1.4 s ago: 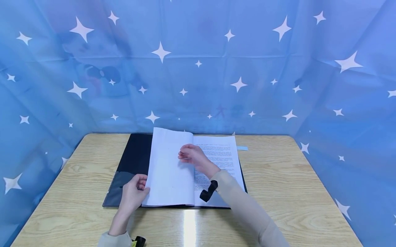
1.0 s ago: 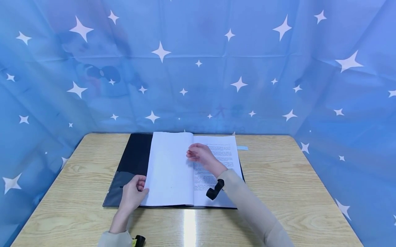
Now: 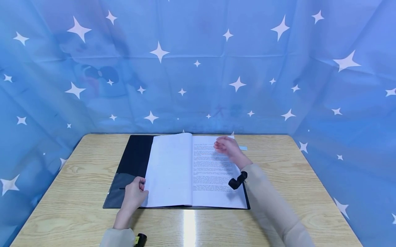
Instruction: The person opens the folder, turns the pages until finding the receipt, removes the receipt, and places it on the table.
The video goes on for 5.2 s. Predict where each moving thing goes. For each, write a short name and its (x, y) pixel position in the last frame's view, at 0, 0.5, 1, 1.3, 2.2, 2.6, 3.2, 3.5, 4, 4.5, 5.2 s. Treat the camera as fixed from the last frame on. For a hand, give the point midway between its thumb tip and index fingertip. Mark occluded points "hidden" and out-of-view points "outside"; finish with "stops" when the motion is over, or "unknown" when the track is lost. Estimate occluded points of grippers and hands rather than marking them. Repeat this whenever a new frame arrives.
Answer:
white printed page: (217, 171) (217, 171) (217, 171) (217, 171) (214, 169) (213, 169) (212, 168) (212, 168) (212, 166) (211, 165) (207, 165)
right hand: (221, 140) (230, 138) (236, 136) (239, 134) (241, 134) (239, 135) (235, 138) (233, 139) (231, 143) (231, 146) (225, 148)

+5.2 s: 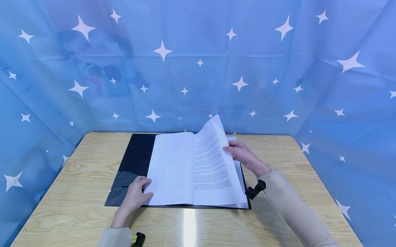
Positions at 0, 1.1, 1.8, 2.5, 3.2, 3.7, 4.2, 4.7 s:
white printed page: (215, 164) (200, 161) (188, 164) (176, 169) (173, 171) stops
right hand: (227, 147) (204, 144) (189, 146) (178, 150) (172, 152) stops

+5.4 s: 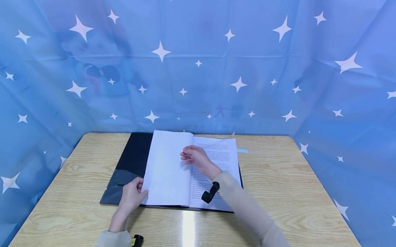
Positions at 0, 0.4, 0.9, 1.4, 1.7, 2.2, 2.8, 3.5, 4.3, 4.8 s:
white printed page: (222, 165) (222, 165) (222, 165) (222, 165) (222, 165) (222, 165) (222, 165) (222, 165) (222, 165) (212, 171)
right hand: (188, 150) (198, 148) (210, 146) (220, 144) (225, 143) (232, 141) (240, 136) stops

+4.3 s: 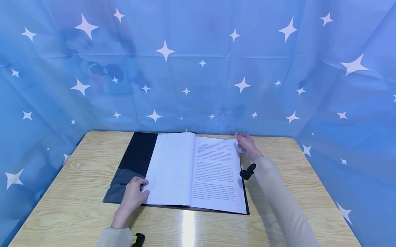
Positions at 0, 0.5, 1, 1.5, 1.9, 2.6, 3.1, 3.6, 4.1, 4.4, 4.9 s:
white printed page: (218, 173) (218, 172) (219, 170) (219, 169) (219, 168) (218, 166) (217, 165) (211, 162) (205, 160) (198, 160) (187, 161)
right hand: (244, 134) (244, 136) (244, 137) (242, 142) (242, 144) (236, 149) (234, 151) (225, 149) (210, 147) (203, 146) (191, 148)

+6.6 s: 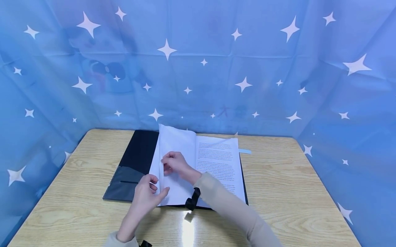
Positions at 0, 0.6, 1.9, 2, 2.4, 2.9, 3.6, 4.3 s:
white printed page: (176, 174) (175, 174) (172, 166) stops
left hand: (167, 186) (161, 189) (149, 187) stops
right hand: (166, 162) (165, 160) (205, 143) (209, 142) (226, 139) (240, 136) (243, 134) (243, 135)

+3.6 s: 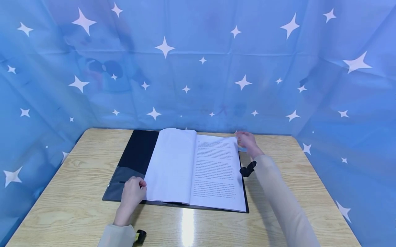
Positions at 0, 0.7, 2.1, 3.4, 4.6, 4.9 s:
white printed page: (217, 171) (217, 171) (218, 168) (215, 164) (199, 161) (194, 160)
right hand: (243, 133) (242, 134) (241, 138) (232, 141) (205, 140) (198, 142)

